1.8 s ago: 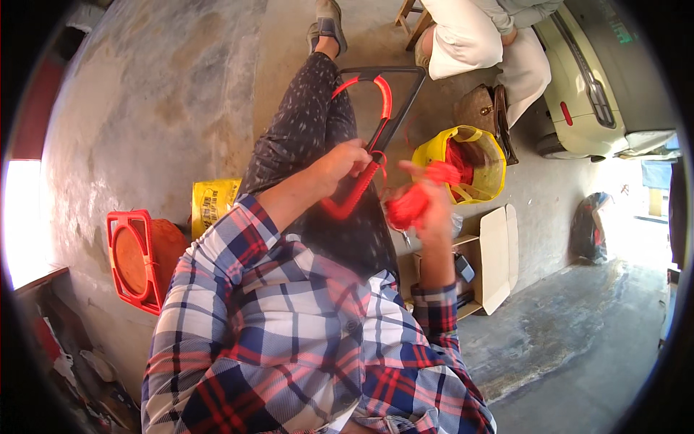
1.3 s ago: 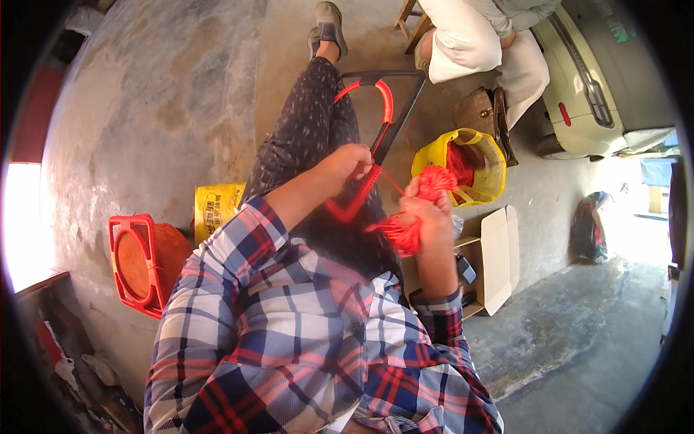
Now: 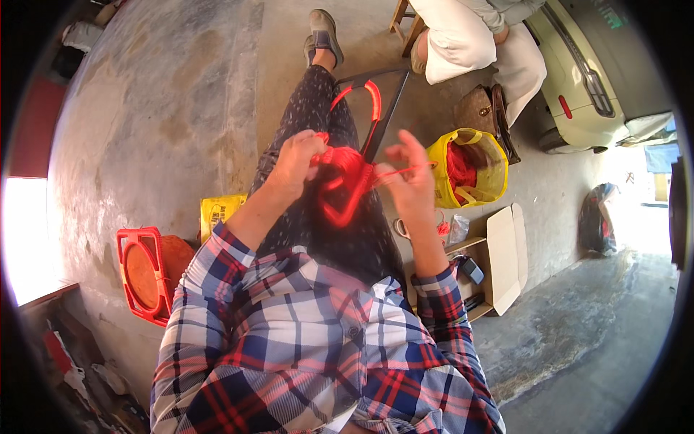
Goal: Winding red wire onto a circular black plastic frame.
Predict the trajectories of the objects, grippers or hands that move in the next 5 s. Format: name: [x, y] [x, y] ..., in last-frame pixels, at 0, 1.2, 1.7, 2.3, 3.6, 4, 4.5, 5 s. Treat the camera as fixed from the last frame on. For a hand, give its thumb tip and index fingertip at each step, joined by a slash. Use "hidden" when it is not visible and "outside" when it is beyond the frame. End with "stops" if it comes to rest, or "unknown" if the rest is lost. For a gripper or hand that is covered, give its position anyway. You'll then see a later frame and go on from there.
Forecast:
black plastic frame with red-wrapped ring: [352, 141] [349, 143] [349, 145] [398, 120] [273, 181] [283, 178] [268, 176] [264, 178]
bundle of red wire: [334, 161] [401, 200] [424, 231] [446, 218] [378, 231] [384, 236] [384, 230] [382, 230]
left hand: [329, 147]/[329, 147] [367, 159]/[374, 158] [367, 164]/[369, 162] [445, 192]/[432, 165] [330, 224]/[332, 217] [341, 244]/[336, 237] [330, 213]/[325, 224] [337, 226]/[333, 228]
right hand: [375, 173]/[399, 136] [402, 185]/[399, 184] [427, 214]/[430, 223] [457, 197]/[451, 191] [385, 203]/[381, 216] [400, 199]/[389, 214] [398, 194]/[383, 203] [394, 196]/[382, 205]

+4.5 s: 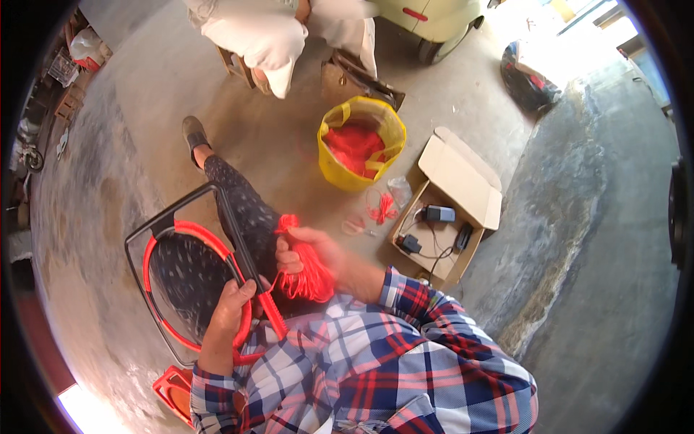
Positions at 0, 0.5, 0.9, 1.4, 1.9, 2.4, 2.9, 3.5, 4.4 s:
bundle of red wire: [303, 264] [304, 263] [304, 260] [320, 244] [341, 223] [407, 199] [406, 196] [394, 196] [409, 195]
left hand: [253, 280]/[264, 287] [270, 284]/[275, 285] stops

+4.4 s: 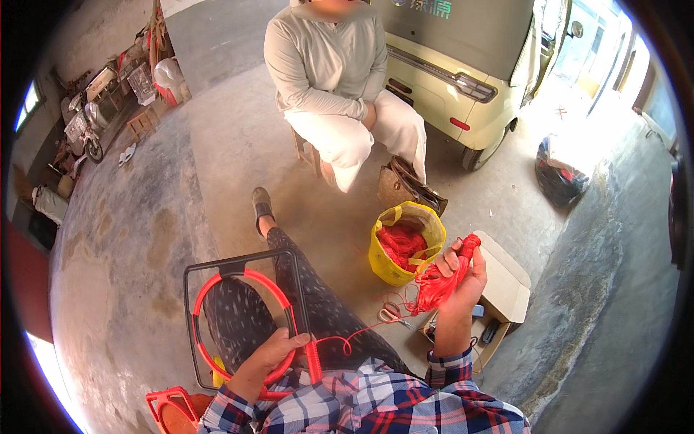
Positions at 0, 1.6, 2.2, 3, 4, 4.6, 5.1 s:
bundle of red wire: [445, 278] [475, 268] [480, 263] [458, 240] [374, 272] [280, 323] [279, 323]
left hand: [310, 335]/[313, 340] [310, 335]/[313, 340] [309, 334]/[312, 340] [311, 334]/[313, 338] [301, 325]/[305, 330] [265, 319]/[282, 311] [262, 325]/[276, 311]
right hand: [478, 248]/[462, 247] [513, 251]/[496, 242] [515, 252]/[495, 245] [475, 238]/[476, 229] [370, 281]/[371, 262] [302, 350]/[280, 337] [323, 330]/[319, 331]

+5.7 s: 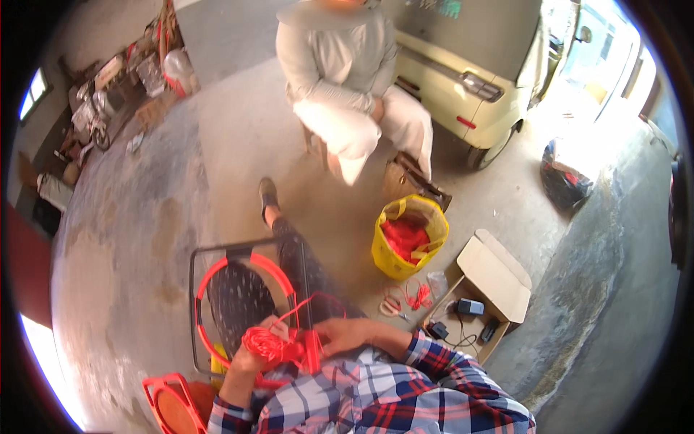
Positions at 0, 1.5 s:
bundle of red wire: [273, 346] [380, 311]
left hand: [281, 347]/[285, 333] [309, 322]/[306, 331]
right hand: [318, 359]/[305, 347] [363, 318]/[365, 308]

